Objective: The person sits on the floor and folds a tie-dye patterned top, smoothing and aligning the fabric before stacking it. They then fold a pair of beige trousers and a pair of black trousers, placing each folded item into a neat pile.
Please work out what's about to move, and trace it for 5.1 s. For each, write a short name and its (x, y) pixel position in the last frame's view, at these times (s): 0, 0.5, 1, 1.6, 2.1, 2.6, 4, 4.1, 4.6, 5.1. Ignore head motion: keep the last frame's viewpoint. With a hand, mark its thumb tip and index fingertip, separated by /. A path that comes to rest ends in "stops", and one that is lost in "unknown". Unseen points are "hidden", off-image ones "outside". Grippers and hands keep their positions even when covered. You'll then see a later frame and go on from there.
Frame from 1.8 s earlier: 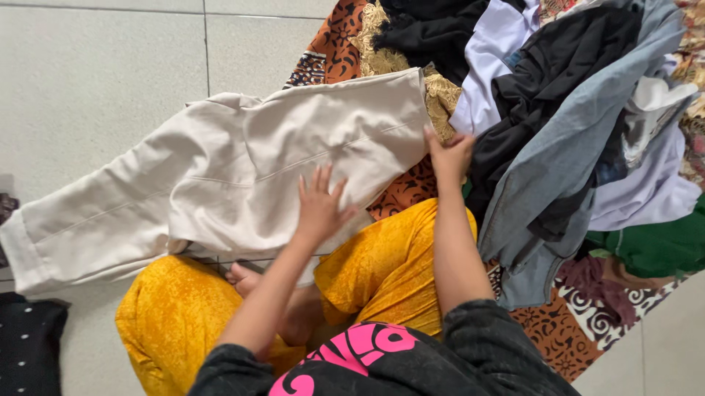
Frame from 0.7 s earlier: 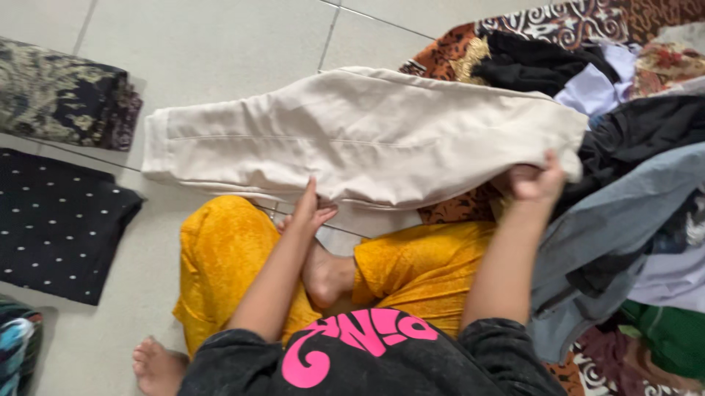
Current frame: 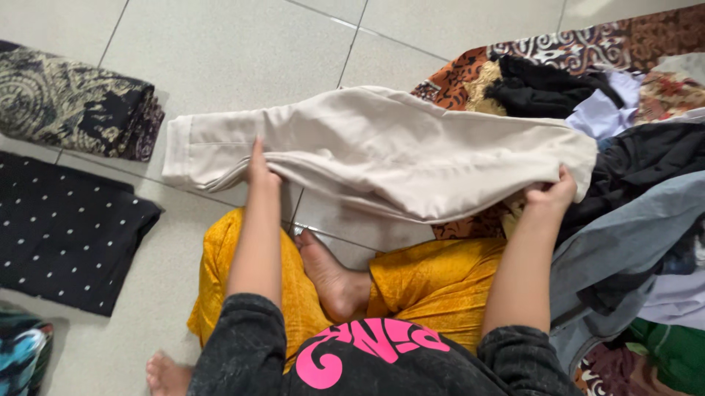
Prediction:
beige trousers: (380, 154) (359, 122) (341, 154) (356, 162) (347, 165) (319, 162) (317, 153) (321, 148) (356, 139) (360, 143)
left hand: (260, 138)/(266, 143) (180, 162)/(175, 147) (201, 173)/(176, 181) (364, 226)/(367, 219) (300, 164)/(312, 154) (270, 170)/(249, 163) (246, 161)/(212, 152) (291, 157)/(265, 138) (354, 165)/(347, 145) (369, 193)/(355, 160)
right hand: (562, 161)/(556, 145) (554, 174)/(543, 153) (524, 184)/(529, 183) (547, 188)/(545, 189) (490, 139)/(503, 125) (279, 197)/(287, 172) (309, 175)/(307, 158) (344, 158)/(339, 145) (384, 171)/(398, 154) (377, 159)/(385, 134)

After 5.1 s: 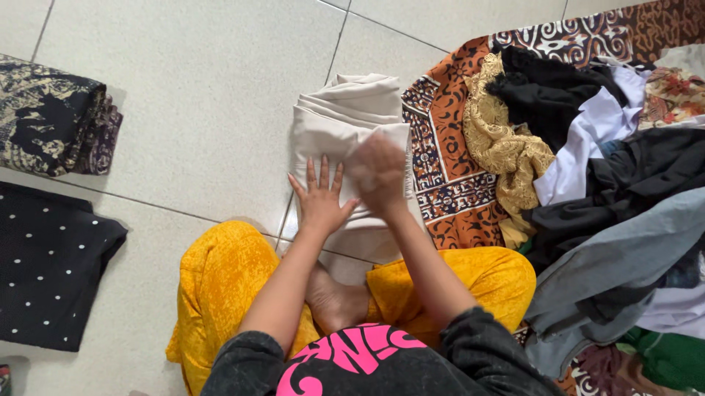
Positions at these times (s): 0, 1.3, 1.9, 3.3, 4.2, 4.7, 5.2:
beige trousers: (347, 148) (72, 365) outside hidden hidden hidden (7, 317)
black trousers: (611, 187) (611, 187) (611, 187) (611, 187) (607, 224) (586, 241) (429, 248)
light blue jeans: (617, 247) hidden hidden (591, 204) (605, 182) (607, 188) (607, 188)
left hand: (356, 203)/(341, 166) (144, 257)/(112, 215) (84, 284)/(41, 302) (537, 265)/(547, 249) (449, 159)/(442, 144) (530, 272)/(548, 232) (377, 206)/(409, 189)
right hand: (365, 168)/(375, 141) (247, 221)/(250, 183) (97, 230)/(100, 186) (553, 231)/(595, 235) (588, 254)/(601, 254) (544, 250)/(554, 239) (398, 302)/(427, 227)

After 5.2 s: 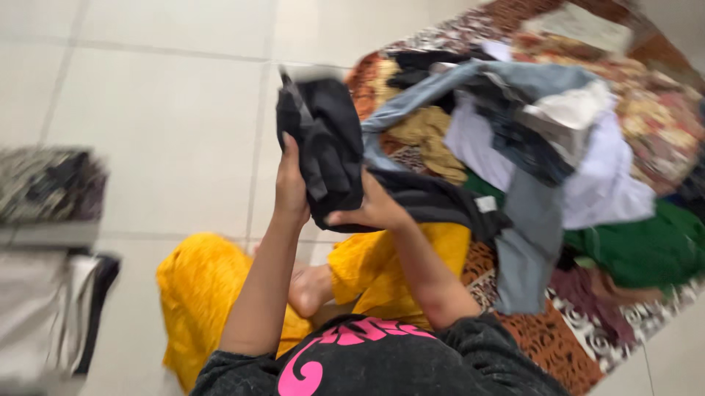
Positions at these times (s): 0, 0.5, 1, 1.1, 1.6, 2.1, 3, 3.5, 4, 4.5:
black trousers: (336, 160) (261, 191) (281, 195) (274, 197) (270, 173) (278, 177) (259, 181) (262, 187) (263, 207) (272, 199)
left hand: (285, 139)/(315, 129) (184, 181)/(170, 190) (251, 222)/(243, 220) (223, 212)/(218, 210) (140, 166)/(105, 159) (327, 231)/(314, 233) (289, 230)/(276, 219) (281, 217)/(279, 221) (190, 215)/(204, 211) (278, 234)/(271, 229)
right hand: (337, 223)/(340, 155) (309, 153)/(311, 144) (290, 215)/(297, 210) (310, 186)/(312, 189) (385, 122)/(390, 111) (338, 231)/(351, 223) (333, 212)/(333, 210) (358, 190)/(360, 188) (397, 193)/(401, 190) (307, 254)/(308, 242)

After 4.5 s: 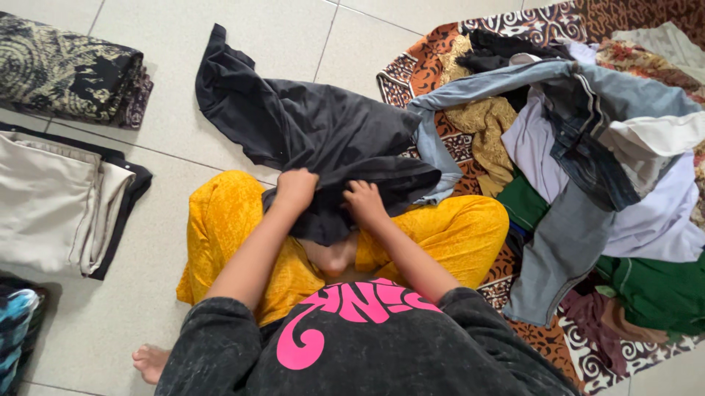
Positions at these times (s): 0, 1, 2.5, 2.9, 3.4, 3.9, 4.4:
black trousers: (325, 143) (326, 150) (344, 151) (375, 132) (361, 160) (366, 120) (356, 137)
left hand: (321, 181)/(314, 174) (338, 192)/(335, 180) (310, 134)/(309, 135) (280, 96)/(303, 111) (348, 153)/(358, 150) (278, 132)/(291, 123) (340, 175)/(339, 165)
right hand: (342, 208)/(346, 197) (351, 164)/(354, 145) (384, 150)/(387, 151) (425, 115)/(429, 121) (386, 162)/(396, 151) (460, 137)/(458, 137) (370, 176)/(373, 166)

